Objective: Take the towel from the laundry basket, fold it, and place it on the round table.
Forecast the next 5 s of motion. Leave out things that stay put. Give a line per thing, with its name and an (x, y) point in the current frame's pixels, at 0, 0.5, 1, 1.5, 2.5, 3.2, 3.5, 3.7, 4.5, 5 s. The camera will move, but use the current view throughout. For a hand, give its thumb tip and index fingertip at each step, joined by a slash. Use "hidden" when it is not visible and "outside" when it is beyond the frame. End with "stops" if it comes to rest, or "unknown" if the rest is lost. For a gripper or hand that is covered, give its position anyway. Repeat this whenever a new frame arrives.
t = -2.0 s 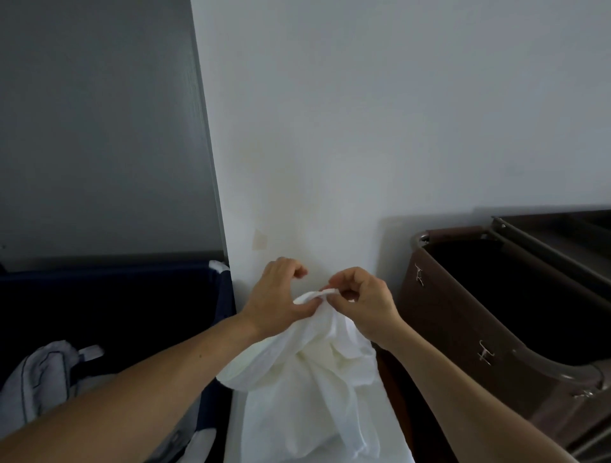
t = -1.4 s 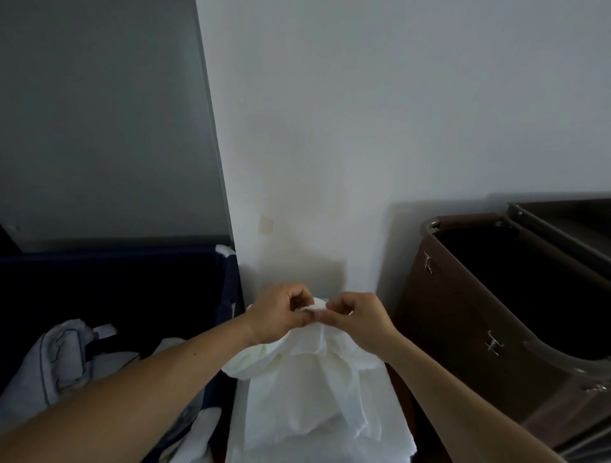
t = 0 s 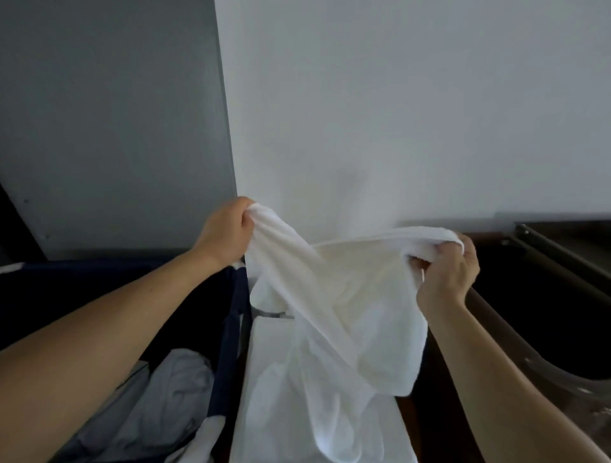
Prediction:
white towel: (339, 320) (320, 359) (315, 347) (309, 358) (307, 357) (295, 281) (334, 255) (330, 267) (300, 307) (293, 311)
left hand: (244, 211)/(252, 206) (315, 240)/(331, 244) (294, 244)/(292, 232) (293, 249)/(304, 257) (300, 262)/(294, 264) (273, 79)/(270, 83) (234, 92)/(228, 98) (211, 72)/(208, 76) (242, 141)/(238, 142) (232, 152)/(230, 152)
right hand: (434, 252)/(431, 241) (325, 288)/(336, 250) (320, 241)/(323, 223) (301, 256)/(302, 256) (303, 262)/(308, 263) (332, 212)/(337, 230) (374, 141)/(378, 150) (376, 203)/(401, 219) (377, 289)/(387, 301) (377, 287)/(377, 288)

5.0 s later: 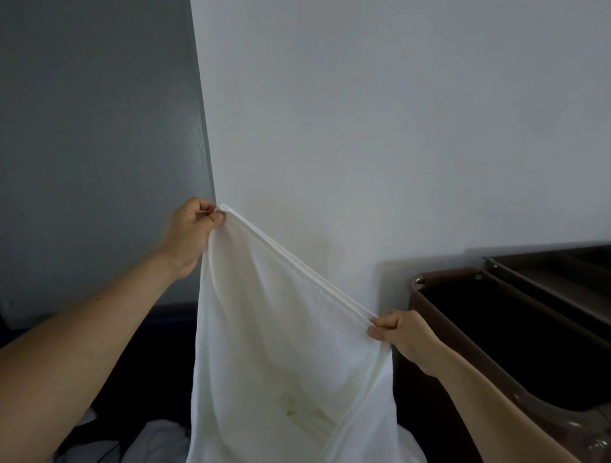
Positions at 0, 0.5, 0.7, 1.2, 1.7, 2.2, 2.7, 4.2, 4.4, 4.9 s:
white towel: (286, 368) (283, 369) (285, 368) (283, 366) (302, 397) (297, 416) (304, 381) (314, 386) (325, 401) (317, 411)
left hand: (221, 213)/(220, 214) (211, 213)/(210, 217) (216, 211)/(213, 217) (205, 210)/(202, 216) (294, 283)/(288, 291) (313, 328)/(306, 330) (287, 265)/(270, 276) (317, 278)/(310, 295) (336, 291)/(331, 311) (334, 307)/(340, 326)
right hand: (366, 334)/(367, 335) (369, 325)/(368, 330) (374, 323)/(370, 323) (364, 322)/(364, 322) (317, 306)/(317, 309) (313, 320)/(309, 319) (352, 312)/(358, 324) (364, 283)/(377, 317) (344, 292)/(354, 323) (338, 310)/(333, 328)

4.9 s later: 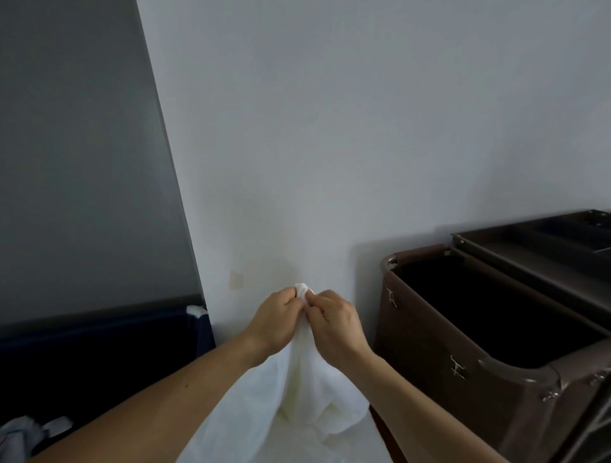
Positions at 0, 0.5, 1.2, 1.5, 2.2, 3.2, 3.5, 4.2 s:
white towel: (291, 396) (290, 385) (266, 351) (265, 353) (262, 232) (276, 245) (282, 260) (278, 261)
left hand: (303, 292)/(311, 311) (272, 284)/(280, 292) (206, 205)/(212, 217) (180, 229)/(182, 245) (129, 98)/(140, 109) (149, 137)/(146, 152) (168, 160)/(169, 174) (164, 153)/(166, 167)
right hand: (309, 295)/(305, 313) (317, 304)/(305, 291) (313, 332)/(318, 317) (345, 318)/(357, 303) (347, 83)/(367, 86) (354, 108)/(365, 129) (371, 168)/(372, 167) (360, 139)/(359, 147)

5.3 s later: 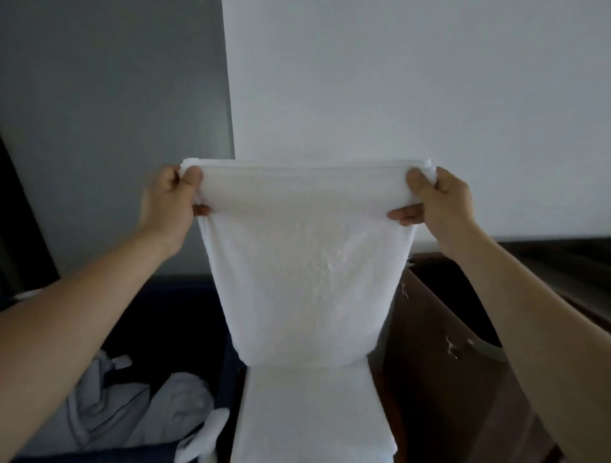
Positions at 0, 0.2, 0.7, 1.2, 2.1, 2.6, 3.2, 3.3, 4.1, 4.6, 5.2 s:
white towel: (305, 263) (305, 322) (313, 293) (321, 196) (308, 387) (305, 202) (288, 323) (296, 381) (307, 389) (306, 392) (307, 395)
left hand: (194, 166)/(197, 176) (197, 225)/(200, 232) (236, 190)/(235, 198) (222, 97)/(221, 108) (213, 290)/(214, 297) (203, 94)/(203, 104) (173, 249)/(177, 259) (177, 314)/(182, 324) (241, 321)/(239, 334) (252, 339)/(248, 346) (261, 354)/(251, 331)
right hand: (407, 170)/(406, 179) (402, 231)/(402, 236) (386, 201)/(389, 204) (409, 109)/(409, 118) (403, 306)/(406, 312) (397, 102)/(397, 114) (405, 250)/(404, 261) (403, 307)/(401, 314) (360, 318)/(361, 326) (350, 336)/(352, 342) (346, 335)/(357, 333)

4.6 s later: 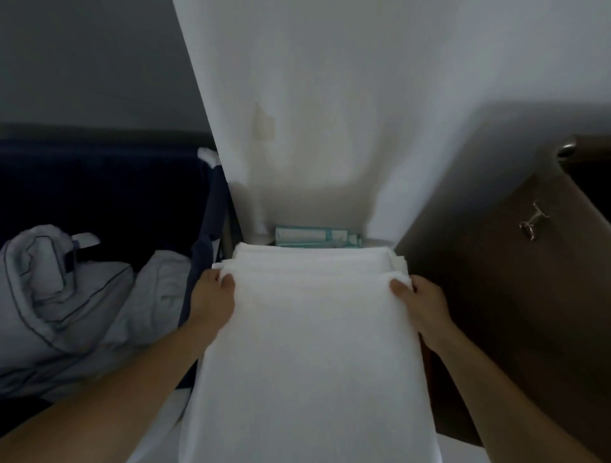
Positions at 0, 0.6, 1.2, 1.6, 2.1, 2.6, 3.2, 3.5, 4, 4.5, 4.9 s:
white towel: (310, 368) (315, 365) (315, 349) (325, 342) (325, 345) (327, 343) (326, 340) (332, 312) (322, 323) (322, 337) (320, 339)
left hand: (226, 274)/(223, 280) (243, 296)/(225, 257) (239, 402)/(228, 354) (242, 381)/(219, 347) (234, 413)/(200, 421) (235, 428)/(196, 421) (242, 388)/(248, 392) (234, 304)/(240, 304) (212, 351)/(215, 343) (223, 374)/(215, 381) (220, 396)/(210, 409)
right hand: (392, 282)/(392, 289) (384, 275)/(401, 266) (373, 407)/(403, 388) (417, 362)/(429, 358) (408, 388)/(414, 379) (404, 386)/(412, 385) (398, 370)/(397, 350) (420, 310)/(424, 281) (417, 341)/(427, 310) (406, 379)/(421, 379) (405, 387)/(421, 393)

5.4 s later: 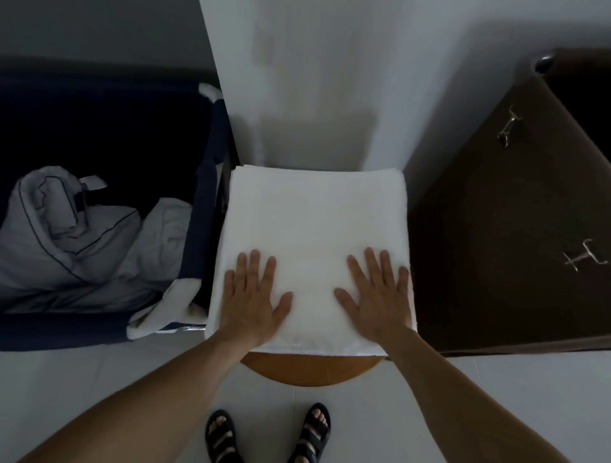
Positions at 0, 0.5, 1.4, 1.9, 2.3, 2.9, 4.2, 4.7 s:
white towel: (160, 243) (160, 243) (160, 243) (160, 243) (164, 233) (123, 201) outside (299, 211)
left hand: (289, 291)/(269, 255) (258, 270)/(241, 233) (61, 233)/(52, 217) (132, 253)/(122, 245) (146, 265)/(140, 262) (124, 190)/(126, 190) outside (240, 147)/(229, 160)
right hand: (340, 288)/(353, 254) (311, 258)/(329, 221) (95, 235)/(114, 207) (144, 251)/(156, 231) (154, 256)/(164, 236) (115, 218)/(147, 187) unknown

